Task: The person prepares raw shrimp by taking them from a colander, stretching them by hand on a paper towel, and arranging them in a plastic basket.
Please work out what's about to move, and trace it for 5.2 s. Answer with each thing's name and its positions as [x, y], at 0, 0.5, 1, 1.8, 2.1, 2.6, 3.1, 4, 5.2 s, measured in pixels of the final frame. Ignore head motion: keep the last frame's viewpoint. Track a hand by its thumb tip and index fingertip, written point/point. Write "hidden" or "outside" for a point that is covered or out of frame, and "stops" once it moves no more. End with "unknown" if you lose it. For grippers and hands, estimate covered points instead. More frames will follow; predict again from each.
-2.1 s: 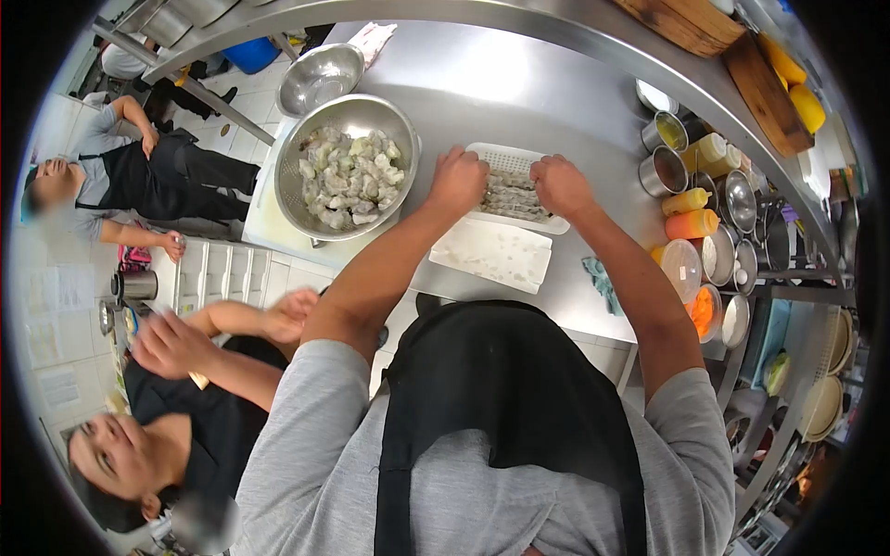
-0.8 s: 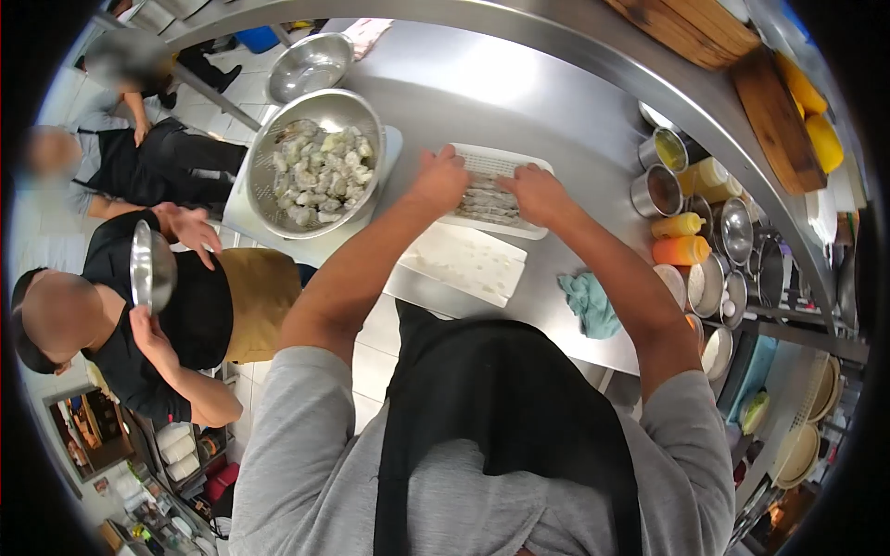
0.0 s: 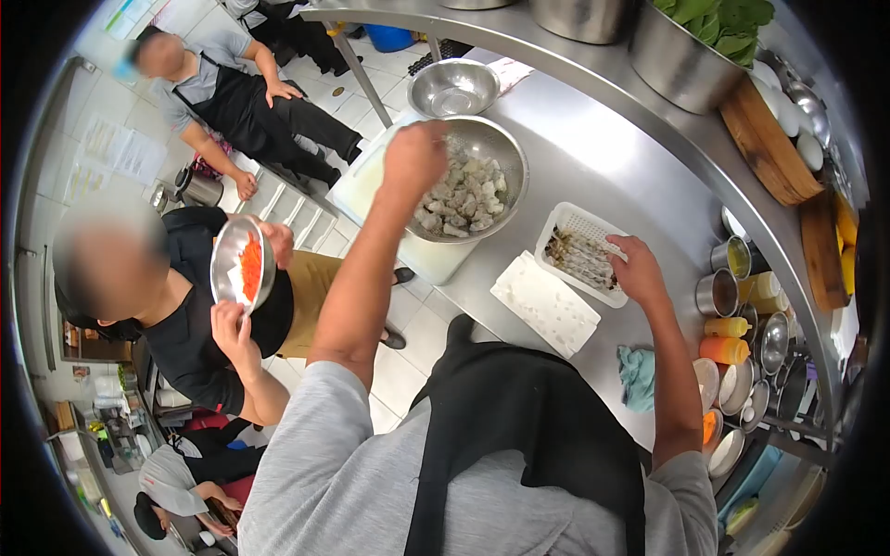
raw peeled shrimp: hidden hidden hidden hidden hidden [500, 196] [551, 309] stops
left hand: [438, 145]/[445, 127] [442, 137]/[456, 116] [454, 136]/[472, 118] [448, 132]/[454, 123] [442, 124]/[448, 111] [517, 198]/[514, 186] [539, 307]/[549, 299] [547, 313]/[554, 303] [544, 313]/[548, 310]
right hand: [613, 258]/[611, 240] [598, 268]/[599, 253] [597, 280]/[597, 267] [592, 295]/[594, 281] [593, 298]/[595, 284] [552, 292]/[572, 248] [552, 322]/[560, 307] [561, 323]/[560, 314] [561, 321]/[560, 315]

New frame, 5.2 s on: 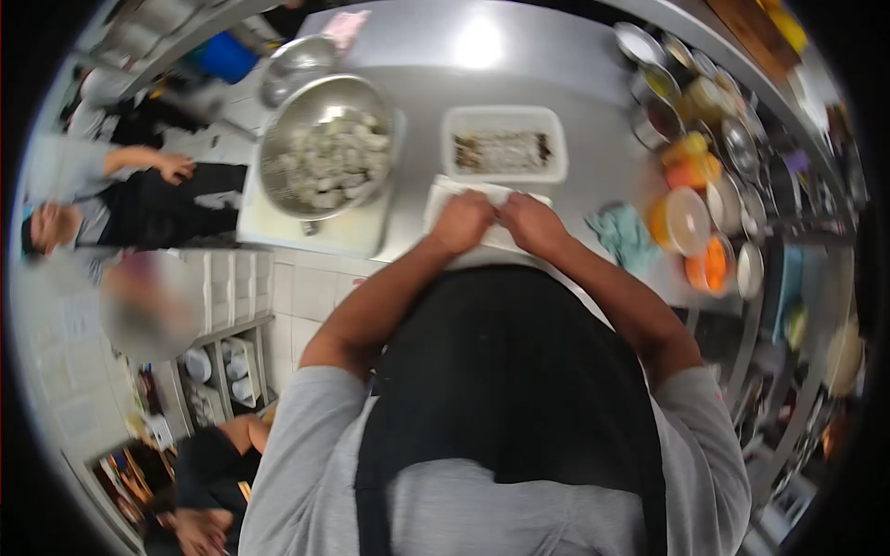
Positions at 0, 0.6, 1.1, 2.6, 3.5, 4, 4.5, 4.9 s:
raw peeled shrimp: [496, 210] [498, 219] [486, 218] [473, 219] [491, 223] [490, 226] [501, 133] [500, 139]
left hand: [489, 224]/[492, 219] [504, 222]/[502, 223] [478, 220]/[483, 211] [466, 219]/[468, 217] [460, 224]/[464, 218] [459, 228]/[461, 221] [471, 134]/[475, 127] [469, 142]/[475, 139]
right hand: [511, 224]/[506, 218] [519, 224]/[517, 221] [495, 221]/[497, 215] [476, 226]/[479, 219] [515, 233]/[514, 221] [517, 235]/[516, 226] [534, 134]/[528, 128] [531, 140]/[526, 138]

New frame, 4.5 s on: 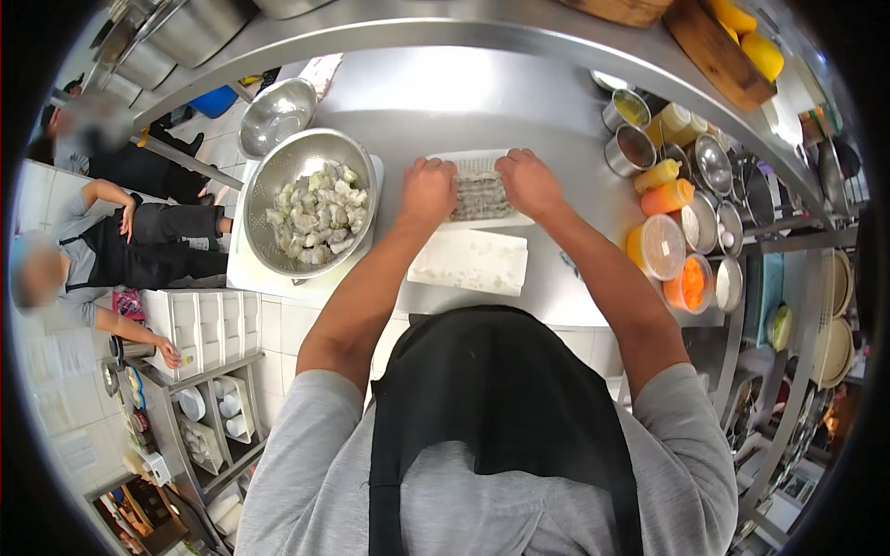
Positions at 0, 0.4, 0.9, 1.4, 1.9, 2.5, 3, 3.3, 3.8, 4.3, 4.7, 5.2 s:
raw peeled shrimp: hidden hidden hidden hidden hidden [295, 173] [298, 195] [277, 195] [436, 235] [477, 262] stops
left hand: [448, 182]/[452, 174] [446, 188]/[452, 184] [448, 192]/[450, 168] [265, 200]/[255, 183] [291, 201]/[281, 180] [298, 199]/[295, 166] [294, 215]/[290, 192] [278, 204]/[271, 190] [422, 242]/[420, 227] [472, 272]/[475, 256] [475, 269]/[475, 264] [464, 269]/[467, 260]
right hand: [509, 178]/[503, 172] [507, 182]/[501, 180] [496, 182]/[482, 172] [379, 472]/[379, 455] [340, 454]/[373, 418] [479, 316]/[488, 297] [477, 315]/[483, 300] [479, 313]/[483, 297] [447, 259]/[449, 214] [487, 272]/[484, 259] [487, 272]/[484, 268] [479, 270]/[478, 260]

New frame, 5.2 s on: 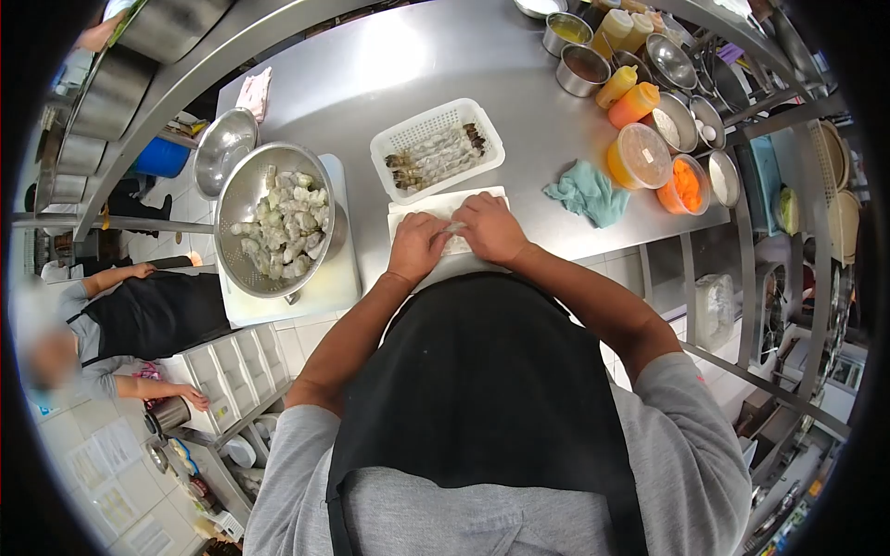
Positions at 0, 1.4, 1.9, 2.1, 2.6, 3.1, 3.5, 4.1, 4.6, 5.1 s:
raw peeled shrimp: [453, 227] [459, 223] [445, 229] [444, 231] [435, 238] [452, 232] [460, 229] stops
left hand: [447, 235]/[447, 225] [456, 229]/[454, 223] [440, 237]/[440, 232] [440, 240]/[439, 234] [431, 242]/[434, 238] [446, 237]/[443, 229] [457, 236]/[456, 234] [454, 235]/[457, 234] [473, 233]/[470, 227] [453, 235]/[451, 226]
right hand: [462, 231]/[458, 221] [468, 225]/[468, 221] [455, 232]/[454, 231] [458, 232]/[455, 230] [443, 240]/[444, 239] [468, 233]/[466, 227] [468, 233]/[470, 232] [469, 232]/[469, 229] [483, 225]/[485, 224] [484, 229]/[484, 223]

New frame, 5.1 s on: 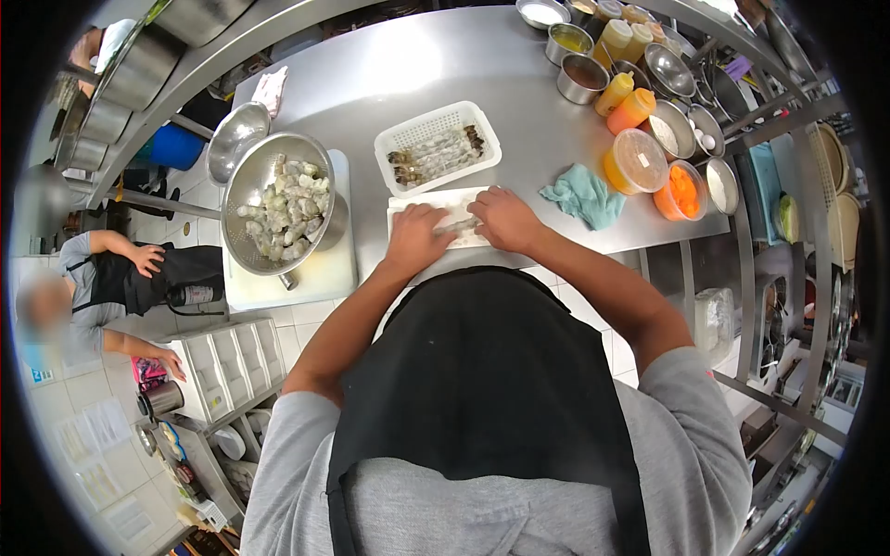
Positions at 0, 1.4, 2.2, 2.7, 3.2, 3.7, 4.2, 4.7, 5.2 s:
white plastic basket: [438, 147] [438, 147] [438, 147] [432, 138] [453, 101] [445, 113] [429, 151] stops
raw peeled shrimp: [456, 225] [444, 218] [424, 135] [424, 124] hidden hidden hidden hidden hidden
left hand: [448, 229]/[447, 221] [418, 228]/[416, 227] [399, 152]/[403, 147] [388, 132]/[382, 131] [456, 179]/[450, 183] [377, 205]/[382, 197] [276, 204]/[262, 184] [277, 222]/[282, 207] [274, 228]/[272, 203]
right hand: [479, 225]/[480, 220] [478, 218]/[470, 209] [455, 141]/[445, 136] [474, 120]/[466, 100] [495, 117]/[516, 119] [488, 120]/[499, 108] [484, 146]/[501, 112] [504, 158]/[515, 135] [511, 167]/[516, 148]

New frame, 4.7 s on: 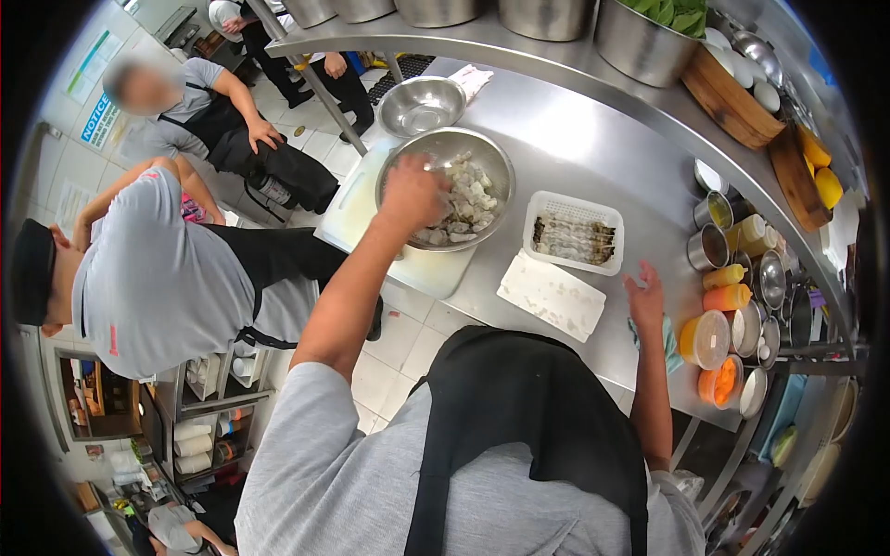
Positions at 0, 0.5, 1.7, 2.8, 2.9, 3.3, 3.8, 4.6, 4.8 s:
raw peeled shrimp: hidden [438, 202] [556, 210] [562, 298] stops
left hand: [436, 203]/[448, 195] [429, 206]/[440, 185] [560, 219]/[557, 211] [554, 302]/[561, 290] [556, 302]/[564, 292] [559, 301]/[557, 300] [550, 301]/[556, 292] [550, 299]/[553, 293] [555, 303]/[557, 301]
right hand: [625, 277]/[641, 265] [625, 288]/[636, 275] [574, 277]/[584, 242] [568, 306]/[568, 297] [570, 305]/[570, 299] [569, 309]/[567, 306] [573, 309]/[573, 300] [565, 307]/[568, 298] [566, 305]/[567, 304]

